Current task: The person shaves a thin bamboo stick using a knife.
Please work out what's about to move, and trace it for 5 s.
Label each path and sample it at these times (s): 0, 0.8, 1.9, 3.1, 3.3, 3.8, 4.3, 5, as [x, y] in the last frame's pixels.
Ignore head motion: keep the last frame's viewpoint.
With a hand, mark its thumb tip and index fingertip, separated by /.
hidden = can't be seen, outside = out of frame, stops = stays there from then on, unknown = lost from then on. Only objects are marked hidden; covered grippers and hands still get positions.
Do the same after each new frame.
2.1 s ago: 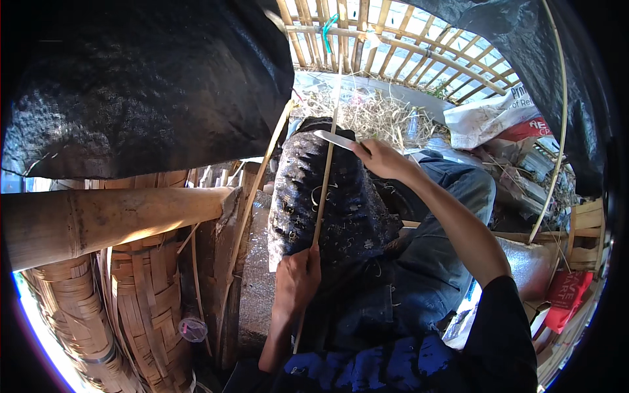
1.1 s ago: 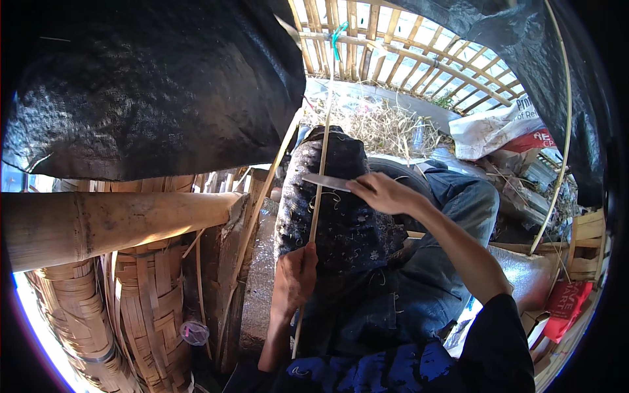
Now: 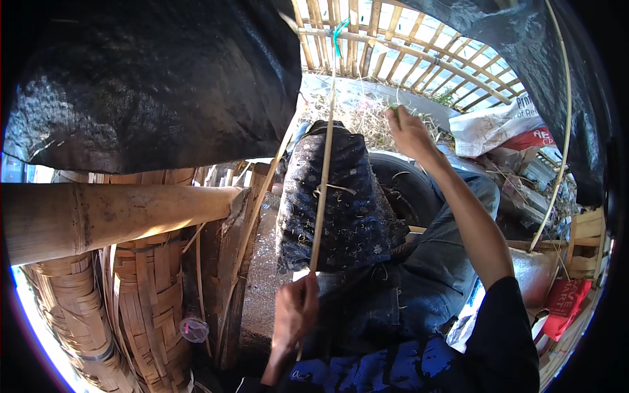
thin bamboo stick: [321, 206] [329, 205] [341, 204] [335, 207] [337, 205] [336, 206] [327, 201] [335, 202]
knife with green handle: [394, 111] [382, 175] [365, 154] [361, 203] [370, 149] [365, 187] [354, 173] [363, 176]
left hand: [310, 275]/[312, 296] [321, 247]/[318, 265] [330, 255]/[325, 272] [328, 248]/[323, 264] [330, 248]/[323, 263] [329, 249]/[324, 266] [323, 229]/[319, 250] [330, 234]/[325, 251]
right hand: [389, 112]/[395, 128] [391, 188]/[398, 182] [367, 162]/[380, 169] [370, 196]/[376, 207] [374, 146]/[385, 163] [371, 189]/[378, 200] [360, 174]/[368, 182] [367, 180]/[378, 190]

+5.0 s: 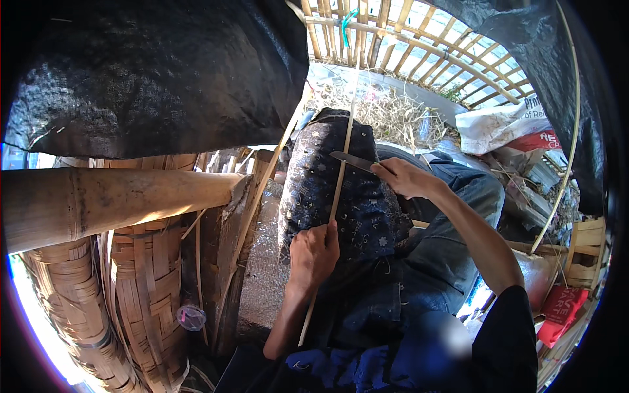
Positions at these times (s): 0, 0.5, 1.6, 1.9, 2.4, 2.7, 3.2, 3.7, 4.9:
knife with green handle: [369, 166] [364, 165] [360, 156] [366, 175] [370, 175] [363, 179] [368, 150] [362, 213] [372, 191]
left hand: [332, 224]/[326, 241] [337, 226]/[328, 234] [327, 248]/[324, 265] [331, 250]/[328, 268] [333, 247]/[328, 266] [328, 243]/[325, 262] [328, 238]/[324, 258] [333, 238]/[326, 258] [338, 244]/[329, 254]
right hand: [372, 169]/[383, 181] [367, 168]/[377, 184] [364, 158]/[377, 170] [369, 179]/[379, 193] [375, 171]/[383, 187] [370, 177]/[377, 197] [373, 152]/[384, 171] [369, 215]/[375, 220] [374, 193]/[389, 209]

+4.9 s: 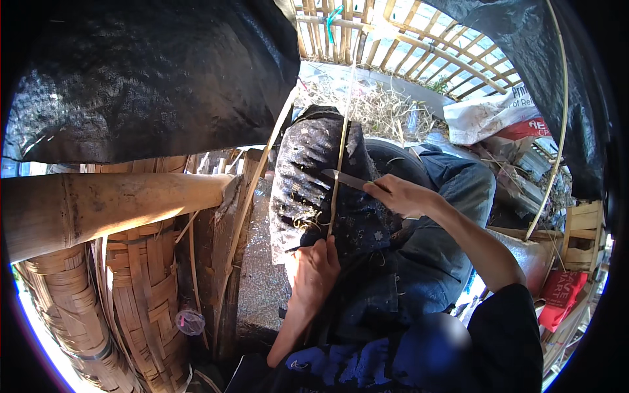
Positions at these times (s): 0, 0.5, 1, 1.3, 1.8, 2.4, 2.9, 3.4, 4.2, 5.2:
thin bamboo stick: [335, 192] [338, 193] [337, 186] [332, 184] [330, 189] [329, 191] [324, 194] [342, 200] [354, 187] [343, 183]
knife with green handle: [363, 185] [363, 205] [354, 228] [357, 206] [358, 211] [357, 174] [396, 106] [397, 90] [389, 201] [403, 192]
left hand: [332, 239]/[324, 249] [334, 241]/[326, 256] [331, 234]/[324, 254] [323, 238]/[319, 258] [324, 241]/[320, 262] [309, 257]/[303, 280] [288, 282]/[280, 293] [300, 272]/[306, 280] [340, 235]/[344, 237] [328, 228]/[337, 246]
right hand: [365, 187]/[381, 202] [369, 209]/[385, 226] [359, 226]/[380, 242] [366, 217]/[370, 211] [370, 210]/[377, 204] [362, 181]/[379, 182] [388, 102]/[383, 125] [379, 97]/[387, 105] [370, 234]/[384, 229] [406, 207]/[413, 201]

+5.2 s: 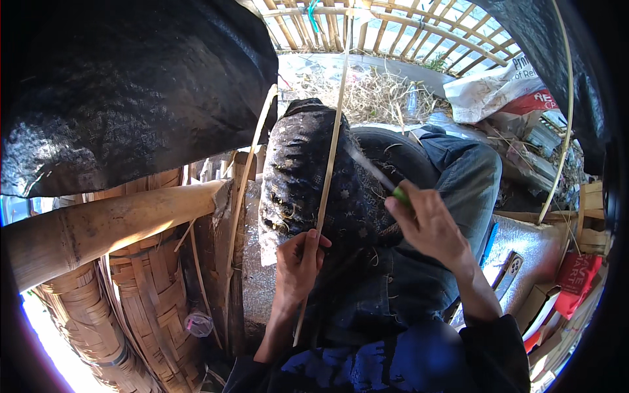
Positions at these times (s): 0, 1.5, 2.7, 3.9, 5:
thin bamboo stick: [327, 182] [332, 200] [317, 204] [320, 203] [327, 190]
knife with green handle: [390, 187] [361, 211] [352, 115] [358, 127] [380, 88]
left hand: [314, 230]/[326, 247] [317, 255]/[326, 275] [292, 279]/[294, 302] [308, 286]/[309, 305] [293, 272]/[302, 281]
right hand: [394, 203]/[403, 195] [367, 222]/[385, 222] [352, 118]/[356, 142] [360, 130]/[379, 145] [357, 96]/[369, 104]

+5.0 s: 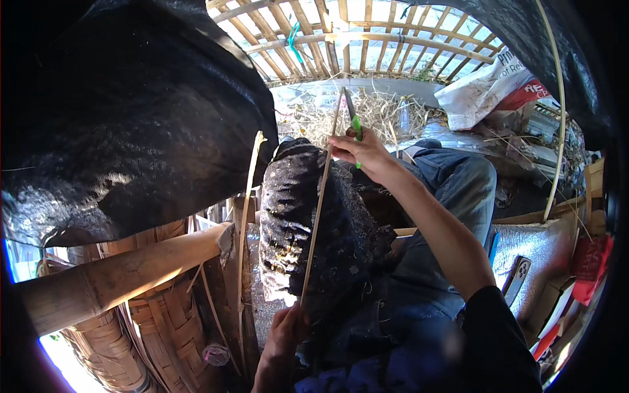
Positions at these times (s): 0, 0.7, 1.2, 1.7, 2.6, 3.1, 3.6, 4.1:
thin bamboo stick: [314, 231] [310, 244] [316, 246] [313, 242] [312, 240] [311, 239] [320, 239] [312, 237]
knife with green handle: [355, 122] [335, 228] [335, 208] [340, 158] [331, 202] [334, 160] [341, 164] [341, 210]
left hand: [293, 306]/[303, 313] [305, 294]/[314, 308] [309, 300]/[318, 314] [307, 297]/[319, 311] [306, 293]/[310, 304] [307, 290]/[314, 307] [318, 296]/[315, 305] [312, 293]/[310, 305]
right hand: [334, 135]/[346, 140] [337, 235]/[361, 239] [336, 212]/[357, 220] [338, 162]/[352, 177] [336, 201]/[339, 209] [336, 159]/[350, 168] [342, 164]/[357, 170] [345, 212]/[355, 217]

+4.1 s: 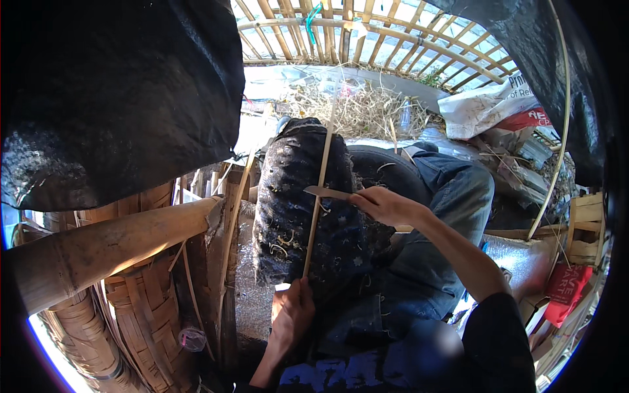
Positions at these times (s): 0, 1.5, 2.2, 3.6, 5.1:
knife with green handle: [346, 196] [345, 157] [346, 162] [335, 148] [337, 204]
left hand: [308, 281]/[304, 293] [309, 271]/[303, 285] [311, 270]/[307, 283] [291, 267]/[293, 289] [302, 264]/[303, 284]
right hand: [352, 199]/[358, 206] [348, 159]/[361, 170] [352, 161]/[364, 168] [338, 150]/[350, 161] [340, 205]/[354, 210]

